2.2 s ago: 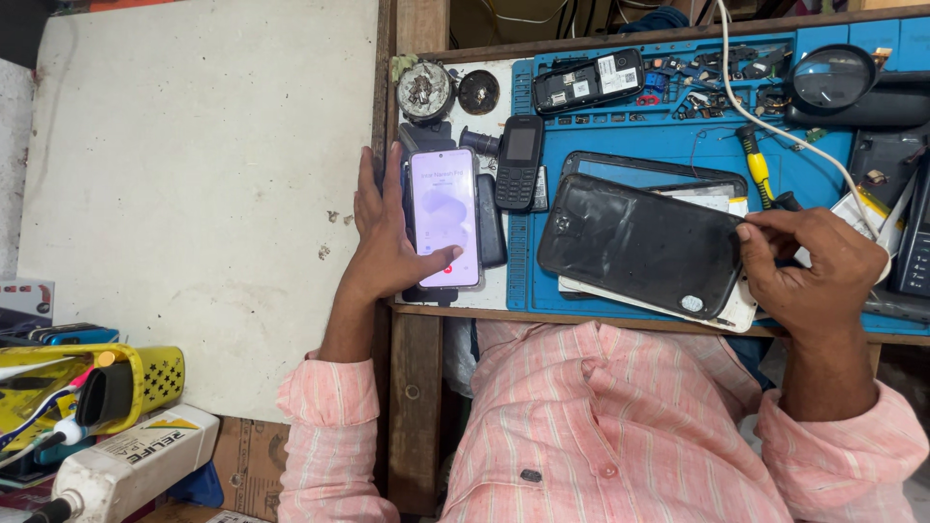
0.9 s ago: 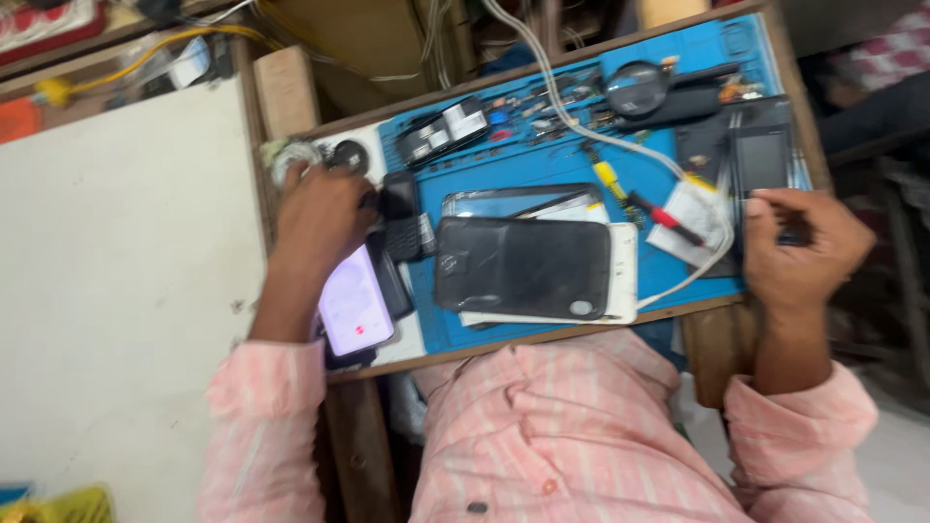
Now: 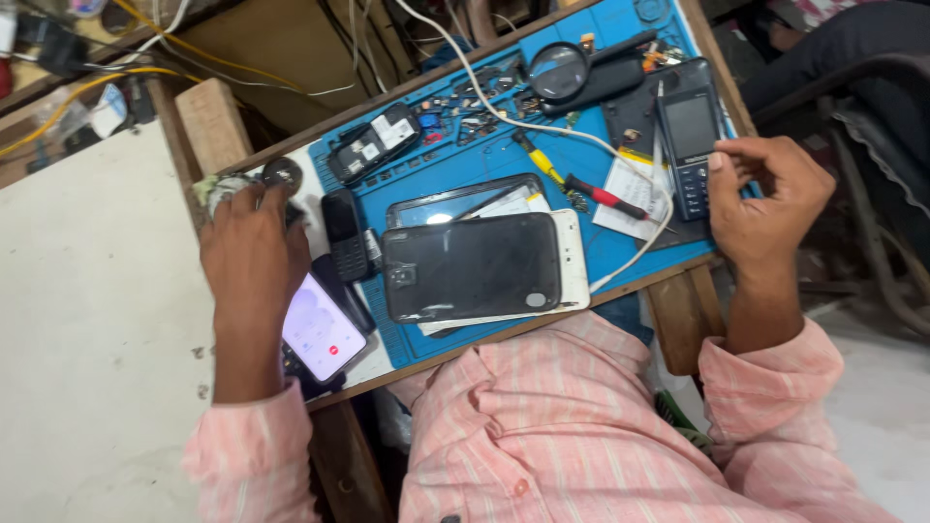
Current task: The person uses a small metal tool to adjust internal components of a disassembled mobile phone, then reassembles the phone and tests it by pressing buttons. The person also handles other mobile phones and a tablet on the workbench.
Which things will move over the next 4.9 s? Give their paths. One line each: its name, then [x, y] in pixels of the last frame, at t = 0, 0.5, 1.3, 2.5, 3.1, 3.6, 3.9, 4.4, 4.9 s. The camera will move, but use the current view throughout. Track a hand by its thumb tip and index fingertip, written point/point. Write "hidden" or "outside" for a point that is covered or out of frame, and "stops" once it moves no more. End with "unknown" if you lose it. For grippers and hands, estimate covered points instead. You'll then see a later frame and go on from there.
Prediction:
black tablet back cover stacked with white frame: [477, 269] [470, 274] [482, 264] [480, 270] [406, 224] [316, 237] [376, 234] [528, 200] [497, 180]
white LCD panel: [506, 205] [506, 205] hidden hidden [471, 281] [483, 265] [588, 151] [613, 147] [577, 160]
red and black screwdriver: [606, 198] [592, 199] [568, 167] [551, 178] [551, 178] [551, 178] [551, 178] hidden hidden
large black keypad phone: [692, 148] [692, 148] [692, 148] [682, 162] [651, 189] stops
left hand: [302, 224]/[284, 184] [468, 343]/[468, 231] [479, 324]/[465, 208] [461, 332]/[464, 204] [388, 306]/[348, 175] [318, 319]/[243, 210] [364, 316]/[308, 202] [481, 249]/[513, 143] [470, 231]/[481, 123]
right hand: [717, 153]/[720, 152] [579, 212]/[581, 182] [570, 182]/[572, 151] [666, 195]/[688, 146] [527, 279]/[515, 214] [528, 306]/[506, 230] [605, 219]/[642, 153] [611, 218]/[655, 154] [591, 222]/[625, 170]

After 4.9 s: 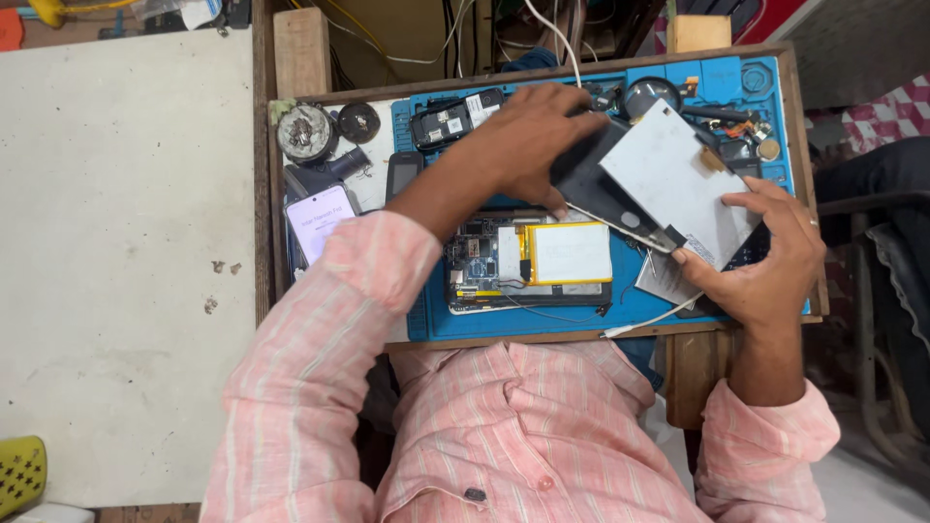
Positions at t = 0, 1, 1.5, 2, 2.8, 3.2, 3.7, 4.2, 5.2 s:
black tablet back cover stacked with white frame: [599, 177] [558, 146] stops
white LCD panel: [680, 183] [648, 169] [654, 177] stops
white charging cable: [657, 317] [657, 317] [657, 317] [657, 317] [646, 317] [658, 323] [660, 326] [647, 337] [727, 283]
left hand: [552, 219]/[605, 116] [470, 319]/[472, 207] [461, 308]/[481, 210] [468, 313]/[478, 211] [518, 310]/[518, 304] [527, 312]/[521, 304] [495, 330]/[524, 300] [492, 344]/[522, 301] [456, 314]/[453, 238]
right hand: [677, 247]/[730, 207] [594, 291]/[606, 223] [572, 307]/[577, 241] [566, 295]/[576, 235] [642, 319]/[657, 298] [627, 329]/[642, 312] [634, 326]/[642, 306] [638, 322]/[644, 313] [574, 332]/[550, 237]

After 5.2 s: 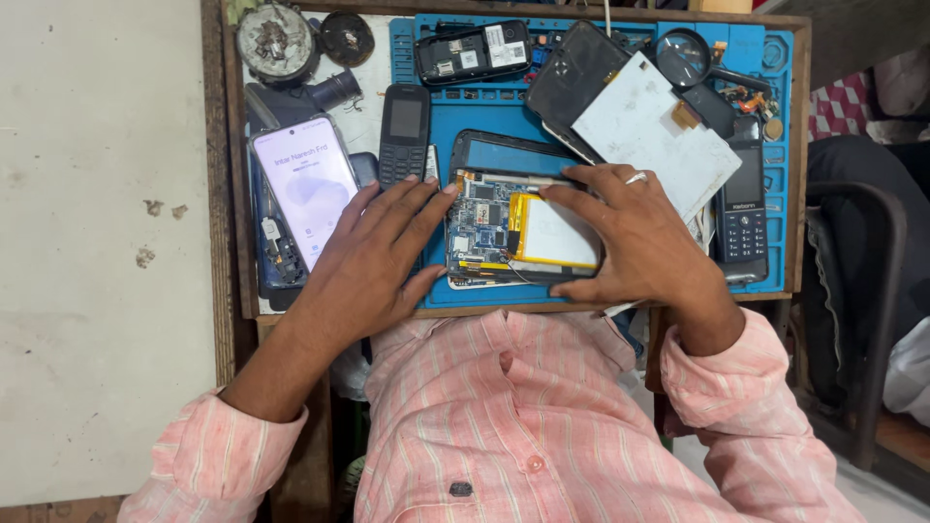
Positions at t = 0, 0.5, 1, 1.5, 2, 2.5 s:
opened tablet with circuit board and battery: [526, 228] [544, 151] [394, 144] [441, 199] [455, 209] [464, 215]
left hand: [442, 272]/[448, 184] [509, 279]/[491, 189] [406, 189]/[414, 155] [441, 243]/[451, 210] [463, 255]/[461, 205] [458, 248]/[472, 231]
right hand: [562, 293]/[550, 189] [556, 252]/[599, 132] [576, 227]/[605, 170] [565, 268]/[583, 197] [511, 272]/[525, 171] [516, 270]/[525, 177]

